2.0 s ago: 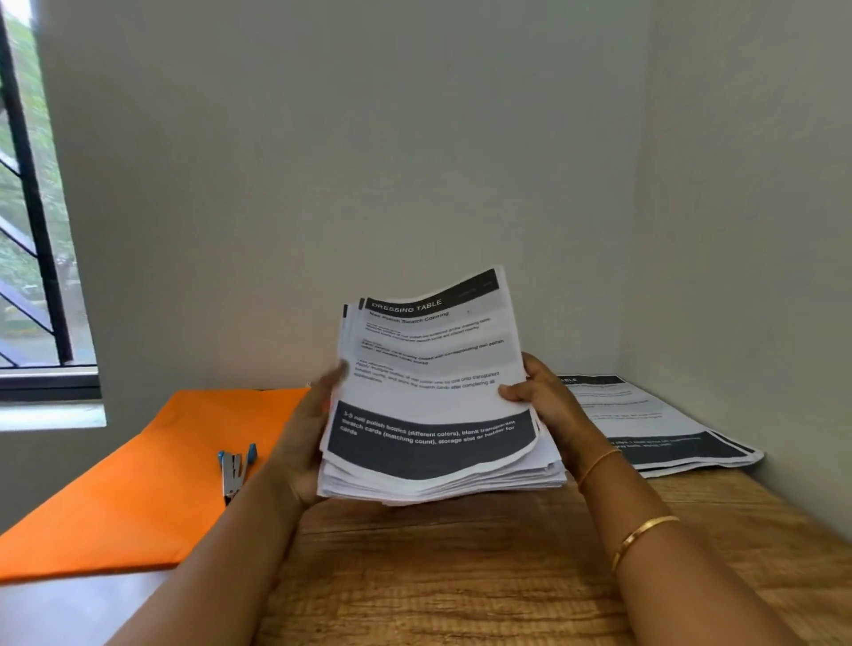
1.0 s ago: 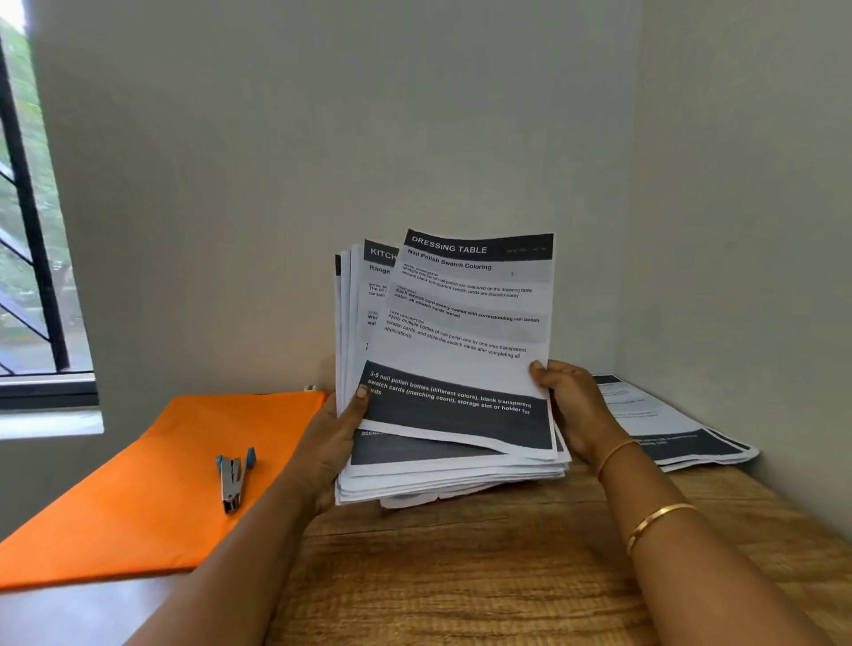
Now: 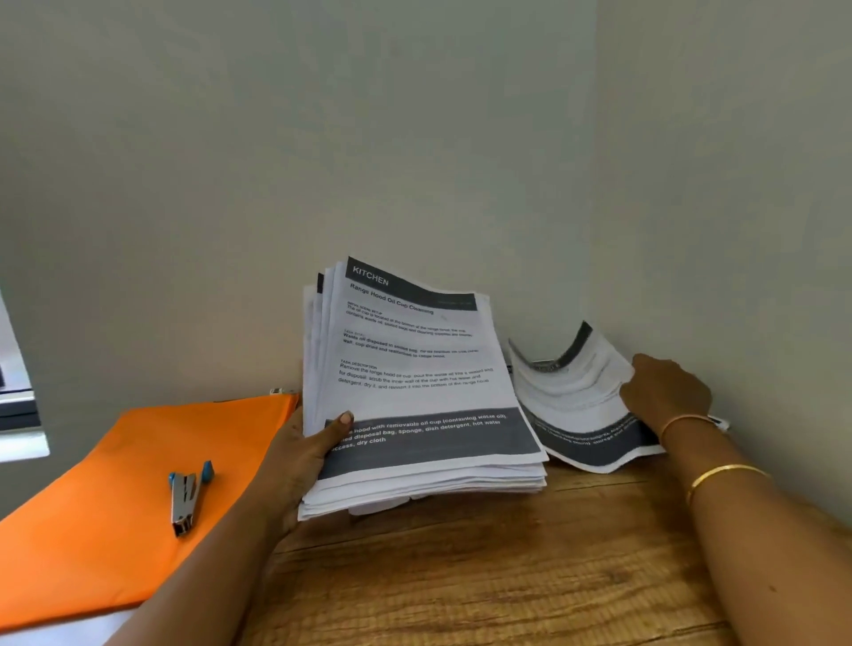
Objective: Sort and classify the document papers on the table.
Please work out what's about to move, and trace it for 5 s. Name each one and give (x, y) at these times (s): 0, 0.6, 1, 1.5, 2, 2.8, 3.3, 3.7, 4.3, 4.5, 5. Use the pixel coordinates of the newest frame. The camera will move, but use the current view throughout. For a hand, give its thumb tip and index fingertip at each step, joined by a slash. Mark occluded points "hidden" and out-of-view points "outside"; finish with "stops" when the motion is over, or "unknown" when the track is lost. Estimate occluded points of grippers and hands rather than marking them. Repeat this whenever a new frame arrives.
thick stack of printed papers: (410, 389) (404, 381) (406, 374) (406, 377) (392, 374) (387, 371) (391, 365) (395, 373) (369, 374) stops
"Dressing Table" sheet: (583, 402) (581, 402) (610, 397) (610, 397) (610, 397) hidden hidden hidden hidden hidden hidden
"Kitchen" sheet: (419, 370) (422, 367) (422, 355) (416, 343) (522, 362) (595, 398) (568, 408) stops
white sheet with small grid table: hidden hidden hidden hidden (404, 354) (400, 349) (405, 346) (411, 346) (483, 326) (509, 324) (515, 333)
left hand: (354, 412)/(349, 397) (352, 408)/(345, 393) (355, 402)/(346, 387) (360, 397)/(348, 379) (339, 392)/(333, 379) (331, 391)/(322, 379) (337, 389)/(329, 378) (341, 385)/(332, 375) (317, 387)/(308, 379) stops
right hand: (633, 377)/(637, 377) (549, 434)/(587, 421) (514, 343)/(511, 372) (487, 378)/(487, 366) (606, 371)/(601, 389) (550, 436)/(570, 444) (495, 348)/(505, 352) (496, 368)/(494, 370) (572, 373)/(560, 377) (598, 388)/(591, 394) (590, 374)/(586, 395)

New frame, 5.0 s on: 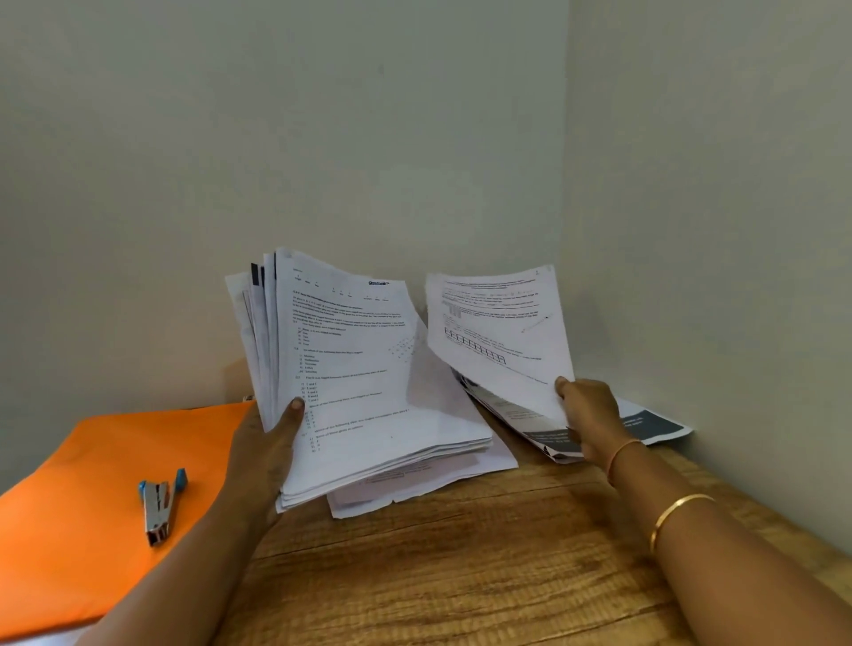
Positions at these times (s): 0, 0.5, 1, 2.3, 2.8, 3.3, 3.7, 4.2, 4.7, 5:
thick stack of printed papers: (349, 381) (358, 378) (380, 381) (405, 385) (400, 387) (410, 385) (414, 386) (394, 386) (398, 392) (402, 391)
white sheet with small grid table: (503, 340) (654, 508) (703, 548) (703, 548) (703, 548) (703, 548) (703, 548) hidden hidden hidden
multiple-choice question sheet: (357, 373) (367, 377) (387, 383) (419, 382) (535, 407) (691, 509) (693, 521) stops
question sheet with handwritten notes: hidden hidden hidden hidden (379, 408) (401, 408) (406, 411) (344, 421) (366, 410) (388, 400)
left hand: (301, 394)/(291, 385) (309, 398)/(296, 390) (327, 401)/(316, 395) (345, 400)/(335, 390) (351, 403)/(346, 397) (347, 406)/(338, 396) (349, 406)/(342, 396) (338, 400)/(328, 392) stops
right hand: (561, 382)/(557, 401) (706, 447)/(731, 462) (725, 446)/(735, 431) (534, 386)/(543, 424) (652, 400)/(651, 404) (763, 459)/(769, 457) (662, 427)/(677, 421) (493, 394)/(501, 395) (515, 395)/(505, 410) (531, 394)/(516, 402)

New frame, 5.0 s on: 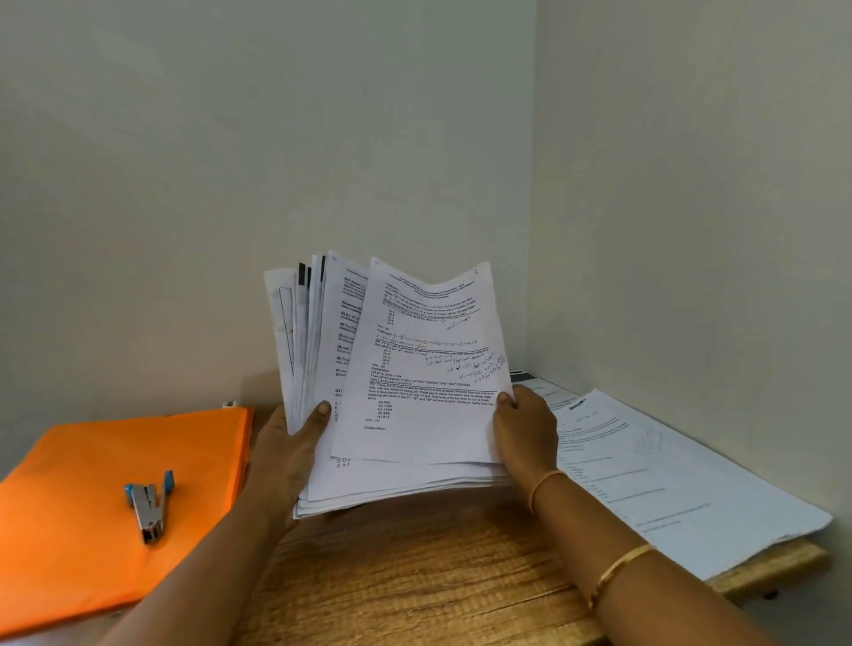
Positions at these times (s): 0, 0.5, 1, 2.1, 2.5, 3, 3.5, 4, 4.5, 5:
thick stack of printed papers: (393, 389) (390, 387) (394, 391) (387, 389) (390, 388) (390, 389) (366, 388) (387, 390) (389, 388) (360, 381)
question sheet with handwritten notes: (426, 366) (550, 391) (644, 487) (653, 479) (653, 479) (653, 479) (653, 479) hidden hidden hidden
densely printed sheet with logo: hidden (400, 383) (406, 383) (397, 378) (399, 378) (401, 375) (480, 375) (653, 476) (648, 481) (648, 481)
"2748 Wipe Baseboards" sheet: hidden hidden hidden hidden hidden hidden (366, 381) (396, 381) (397, 382) (370, 375)
left hand: (329, 397)/(322, 391) (330, 401)/(323, 395) (332, 401)/(323, 394) (333, 396)/(324, 387) (328, 394)/(321, 386) (325, 392)/(319, 387) (321, 392)/(316, 385) (322, 394)/(313, 389) (322, 394)/(317, 391) (294, 387)/(281, 384)
right hand: (509, 391)/(496, 399) (654, 410)/(645, 410) (688, 448)/(701, 433) (476, 404)/(481, 402) (479, 404)/(482, 399) (481, 400)/(484, 397) (575, 386)/(578, 397) (706, 436)/(718, 442) (666, 444)/(663, 424) (449, 397)/(456, 406)

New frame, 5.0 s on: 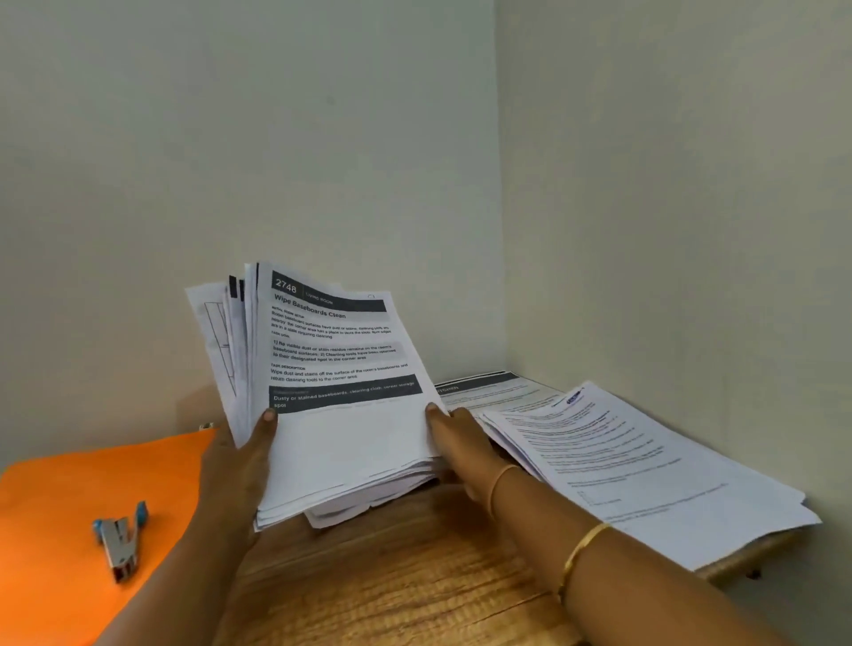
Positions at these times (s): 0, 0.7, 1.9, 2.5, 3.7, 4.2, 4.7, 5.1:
thick stack of printed papers: (339, 393) (335, 406) (163, 407) (196, 400) (344, 391) (349, 392) (323, 384) (198, 398)
"2748 Wipe Baseboards" sheet: (349, 386) (355, 385) (415, 505) (390, 569) outside stops
"2754 Deep Clean Carpet" sheet: hidden hidden (178, 400) (211, 392) (357, 371) (374, 350) (403, 357) (432, 483)
"3639 Wipe Skincare Bottles" sheet: hidden hidden hidden hidden hidden hidden (296, 369) (218, 391)
left hand: (270, 404)/(257, 402) (271, 411)/(261, 402) (131, 438)/(122, 432) (145, 436)/(138, 430) (257, 402)/(263, 395) (264, 402)/(272, 406) (249, 408)/(254, 406) (148, 434)/(155, 437)
right hand: (431, 402)/(440, 411) (451, 406)/(445, 428) (516, 467)/(507, 469) (427, 507)/(429, 471) (433, 371)/(429, 363) (445, 353)/(438, 360) (478, 355)/(470, 370) (500, 432)/(494, 445)

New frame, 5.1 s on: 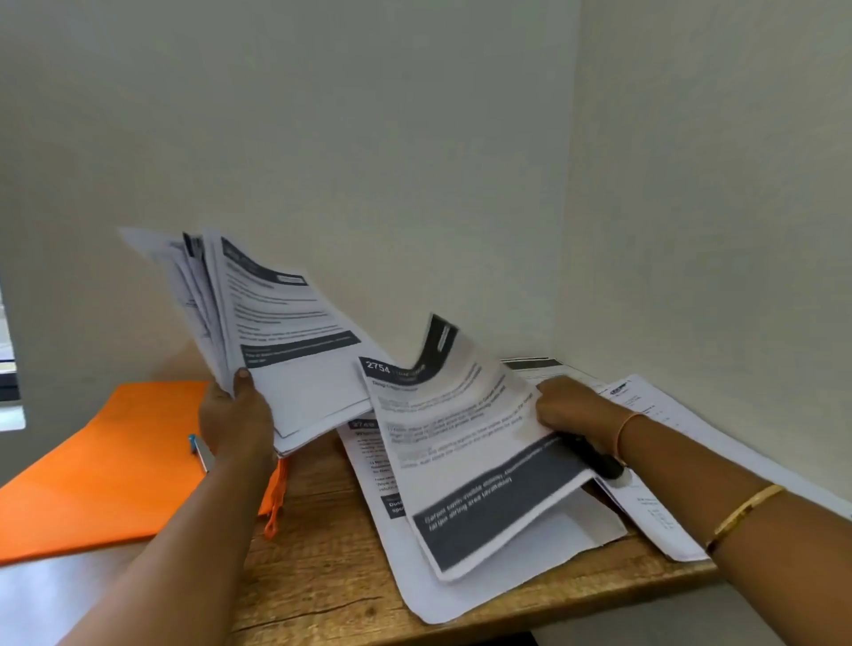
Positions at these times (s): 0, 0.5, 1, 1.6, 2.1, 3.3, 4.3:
thick stack of printed papers: (277, 344) (265, 341) (240, 353) (387, 343) (400, 347) (239, 357) (305, 324)
"2754 Deep Clean Carpet" sheet: (473, 446) (453, 475) (454, 481) (477, 501) (477, 501) (477, 501) hidden
"3639 Wipe Skincare Bottles" sheet: (293, 340) (279, 341) (256, 344) (400, 332) (418, 337) (470, 469) (460, 482)
question sheet with paragraph at bottom: hidden hidden hidden hidden hidden (253, 352) (319, 320)
left hand: (237, 368)/(241, 372) (224, 373)/(222, 370) (208, 385)/(205, 389) (317, 357)/(314, 351) (331, 357)/(333, 351) (204, 384)/(201, 383) (250, 352)/(248, 355)
right hand: (543, 408)/(537, 418) (489, 446)/(489, 395) (420, 492)/(407, 460) (493, 342)/(498, 355) (500, 360)/(500, 359) (540, 434)/(535, 446) (524, 446)/(521, 434)

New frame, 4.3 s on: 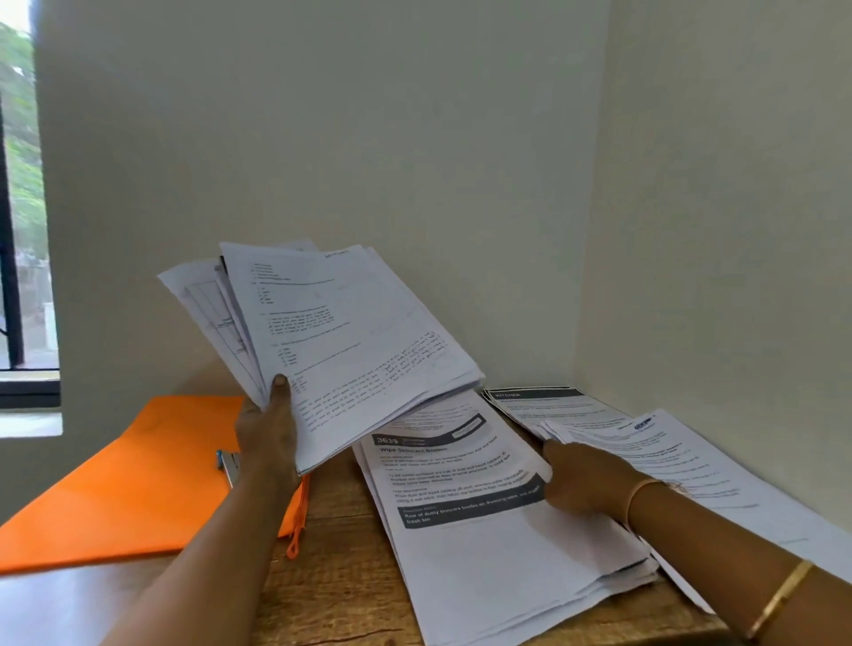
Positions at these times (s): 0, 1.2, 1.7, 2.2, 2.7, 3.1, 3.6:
thick stack of printed papers: (333, 346) (407, 399) (417, 420) (404, 407) (324, 371) (276, 356) (296, 365)
question sheet with paragraph at bottom: (346, 344) (417, 362) (423, 350) (447, 314) (478, 359) (454, 408) (429, 432)
left hand: (281, 372)/(277, 374) (345, 379)/(351, 383) (361, 398)/(366, 400) (363, 393)/(364, 387) (283, 387)/(274, 384) (239, 383)/(226, 373) (253, 384)/(244, 377)
right hand: (545, 479)/(542, 466) (507, 372)/(495, 397) (513, 353)/(513, 386) (532, 341)/(526, 371) (544, 374)/(529, 378) (503, 417)/(498, 430) (483, 421)/(488, 404)

